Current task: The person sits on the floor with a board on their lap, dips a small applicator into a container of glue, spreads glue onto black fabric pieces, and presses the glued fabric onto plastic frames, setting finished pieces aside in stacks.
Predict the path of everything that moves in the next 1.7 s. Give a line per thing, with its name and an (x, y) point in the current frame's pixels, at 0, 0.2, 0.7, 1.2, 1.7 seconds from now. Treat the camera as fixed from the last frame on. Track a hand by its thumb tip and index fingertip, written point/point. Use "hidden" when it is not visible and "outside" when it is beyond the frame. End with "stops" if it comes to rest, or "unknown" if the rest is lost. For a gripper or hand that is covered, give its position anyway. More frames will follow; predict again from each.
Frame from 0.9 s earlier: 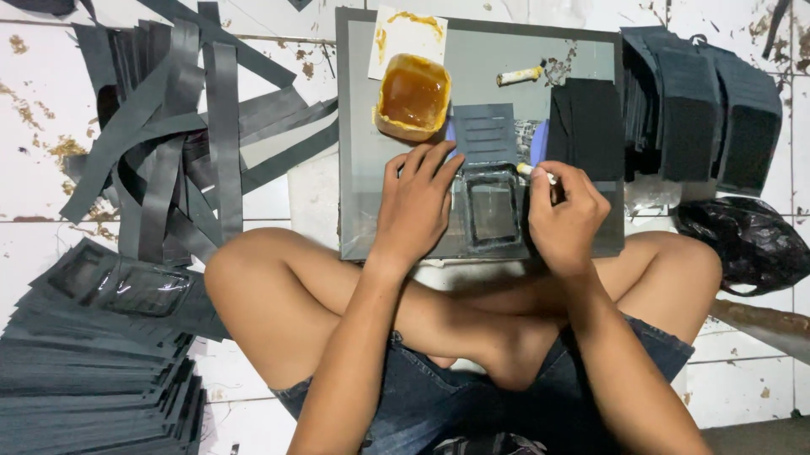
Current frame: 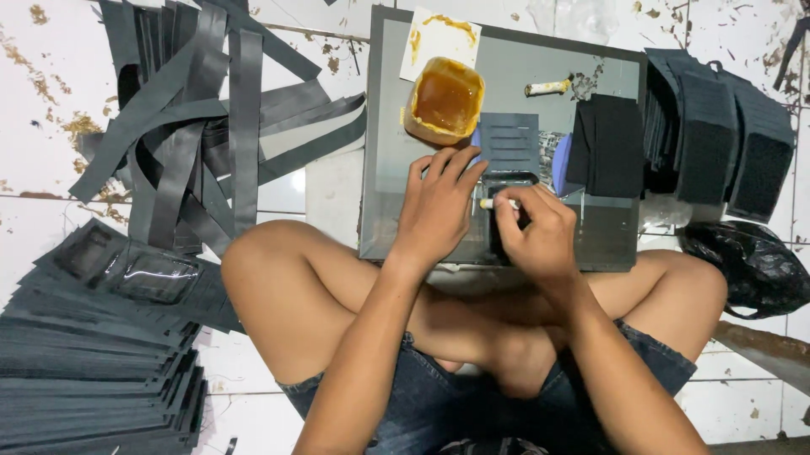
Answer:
small white glue applicator: (497, 203) (501, 256) (546, 260) (535, 260) (571, 218)
right hand: (499, 198)/(499, 201) (499, 246)/(500, 252) (551, 266)/(557, 257) (536, 262)/(539, 261) (577, 239)/(593, 223)

